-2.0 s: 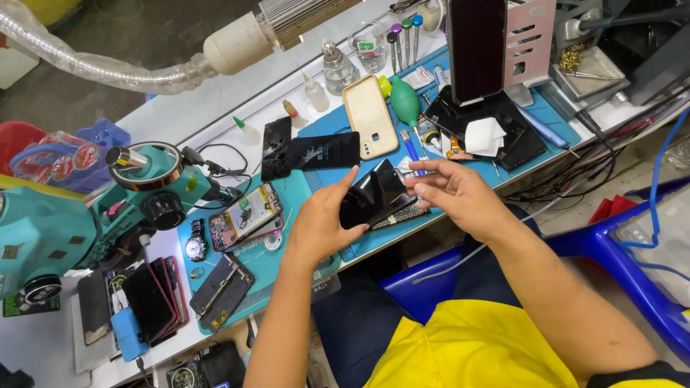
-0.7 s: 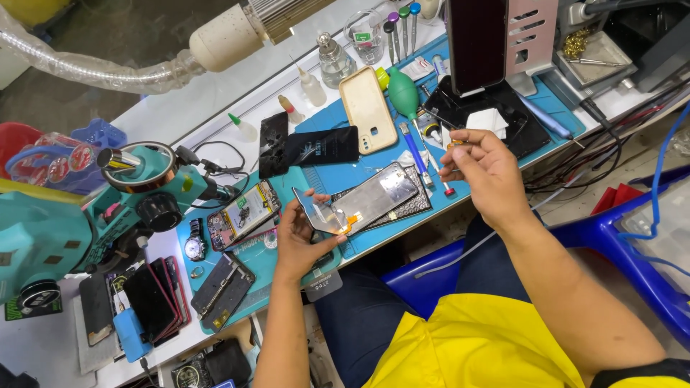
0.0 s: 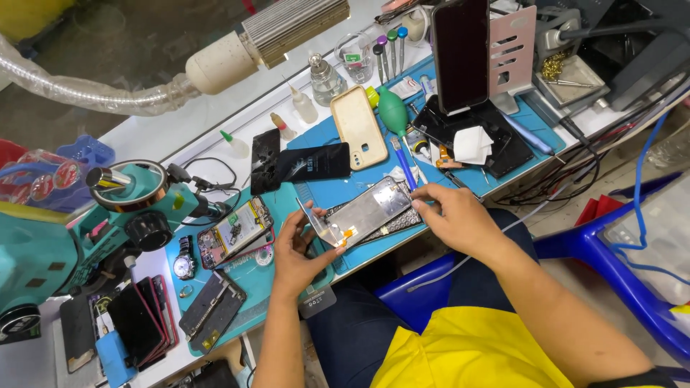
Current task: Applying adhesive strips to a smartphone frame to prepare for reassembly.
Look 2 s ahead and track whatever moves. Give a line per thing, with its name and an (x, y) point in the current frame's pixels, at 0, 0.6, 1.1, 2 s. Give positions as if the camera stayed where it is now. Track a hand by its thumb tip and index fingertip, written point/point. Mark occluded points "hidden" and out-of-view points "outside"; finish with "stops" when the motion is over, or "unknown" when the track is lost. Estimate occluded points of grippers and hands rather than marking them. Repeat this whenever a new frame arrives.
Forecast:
black smartphone screen panel: (316, 223) (322, 221) (376, 208) (367, 216)
left hand: (344, 250)/(312, 204) (348, 251)/(311, 204) (363, 244)/(354, 192) (363, 242)/(350, 206)
right hand: (420, 201)/(414, 197) (407, 197)/(403, 194) (435, 223)/(428, 220) (434, 165)/(425, 167)

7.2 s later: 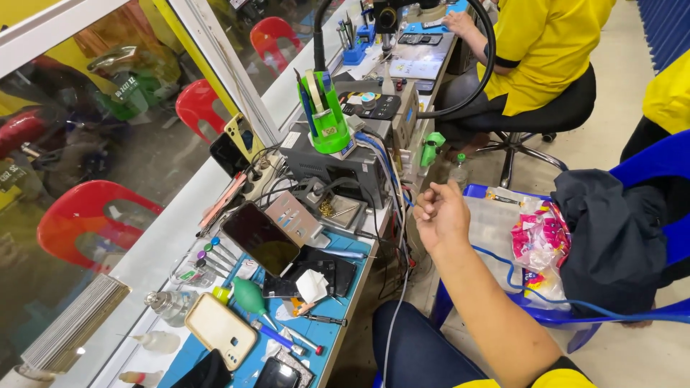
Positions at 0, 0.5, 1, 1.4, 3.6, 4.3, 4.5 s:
right hand: (432, 187)/(447, 180) (340, 305)/(368, 262) (313, 378)/(298, 371) outside (329, 93)/(353, 120) (338, 94)/(334, 102) (343, 106)/(344, 132)

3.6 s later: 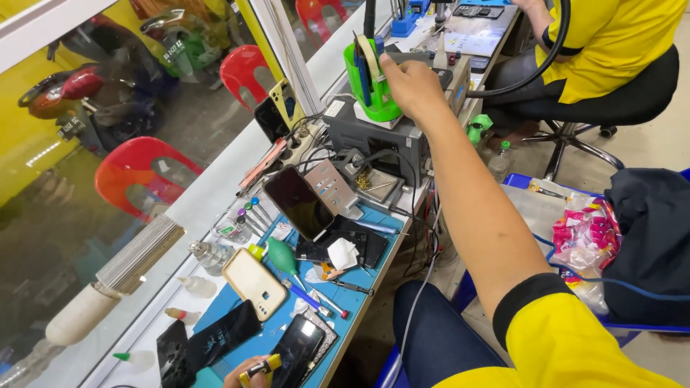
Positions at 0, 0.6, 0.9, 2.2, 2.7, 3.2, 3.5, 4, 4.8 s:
small yellow and black component: (260, 369) (259, 378) (254, 376) (262, 327) (270, 333) (303, 373) (292, 346) (273, 342) (250, 349)
left hand: (261, 363)/(268, 360) (257, 381)/(254, 375) (250, 374)/(249, 372) (264, 329)/(264, 329) (253, 329)/(268, 322) (295, 356)/(315, 333) (278, 337)/(274, 341) (280, 351)/(269, 334) (234, 349)/(245, 339)
right hand: (384, 54)/(407, 85) (394, 56)/(388, 65) (398, 69)/(396, 98) (277, 321)/(301, 322) (281, 327)/(282, 324) (299, 338)/(314, 314) (335, 176)/(344, 166) (386, 69)/(404, 83) (391, 84)/(403, 110)

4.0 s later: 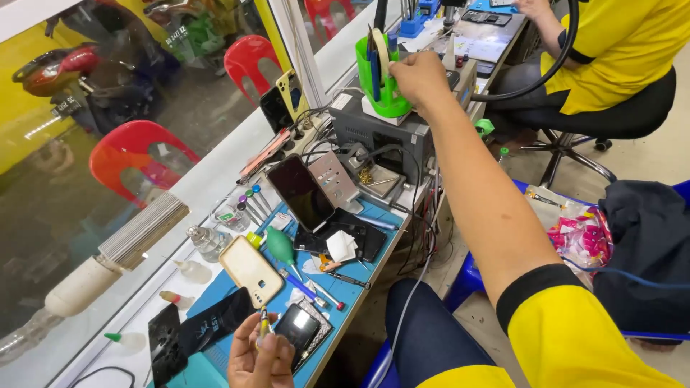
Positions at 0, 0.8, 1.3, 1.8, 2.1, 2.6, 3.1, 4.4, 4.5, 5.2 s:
small yellow and black component: (264, 327) (240, 333) (256, 311) (265, 306) (264, 309) (251, 313) (271, 339) (266, 344) (267, 344) (279, 342)
left hand: (271, 336)/(261, 319) (224, 331)/(236, 323) (249, 310)/(251, 322) (259, 299)/(262, 315) (263, 301)/(264, 316) (246, 312)/(235, 313) (258, 332)/(269, 321) (259, 345)/(269, 335) (258, 345)/(273, 337) (265, 335)/(274, 337)
right hand: (392, 64)/(410, 78) (397, 79)/(407, 105) (371, 118)/(386, 132) (276, 306)/(297, 300) (272, 297)/(294, 291) (281, 301)/(291, 297) (276, 335)/(277, 324) (284, 345)/(295, 332) (284, 344)/(302, 333) (293, 356)/(307, 338)

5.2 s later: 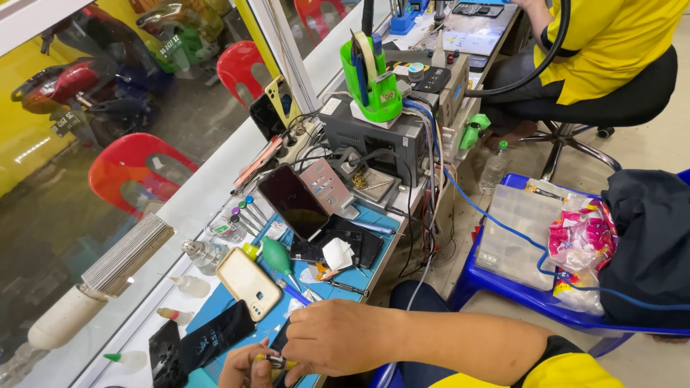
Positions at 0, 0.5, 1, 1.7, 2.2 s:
left hand: (262, 354)/(272, 355) (281, 351)/(263, 382) (277, 352)/(275, 371) (284, 365)/(262, 362) (272, 381)/(261, 353)
right hand: (286, 380)/(302, 359) (287, 377)/(280, 360) (283, 363)/(296, 357) (283, 360)/(287, 349) (282, 373)/(289, 365)

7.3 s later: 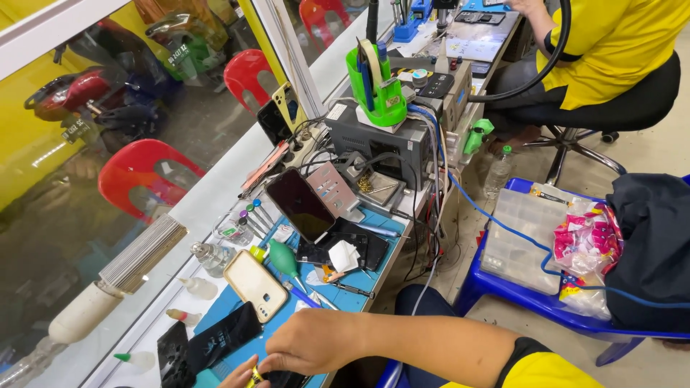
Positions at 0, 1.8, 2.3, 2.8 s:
right hand: (266, 364)/(291, 363) outside outside (330, 310)/(332, 299)

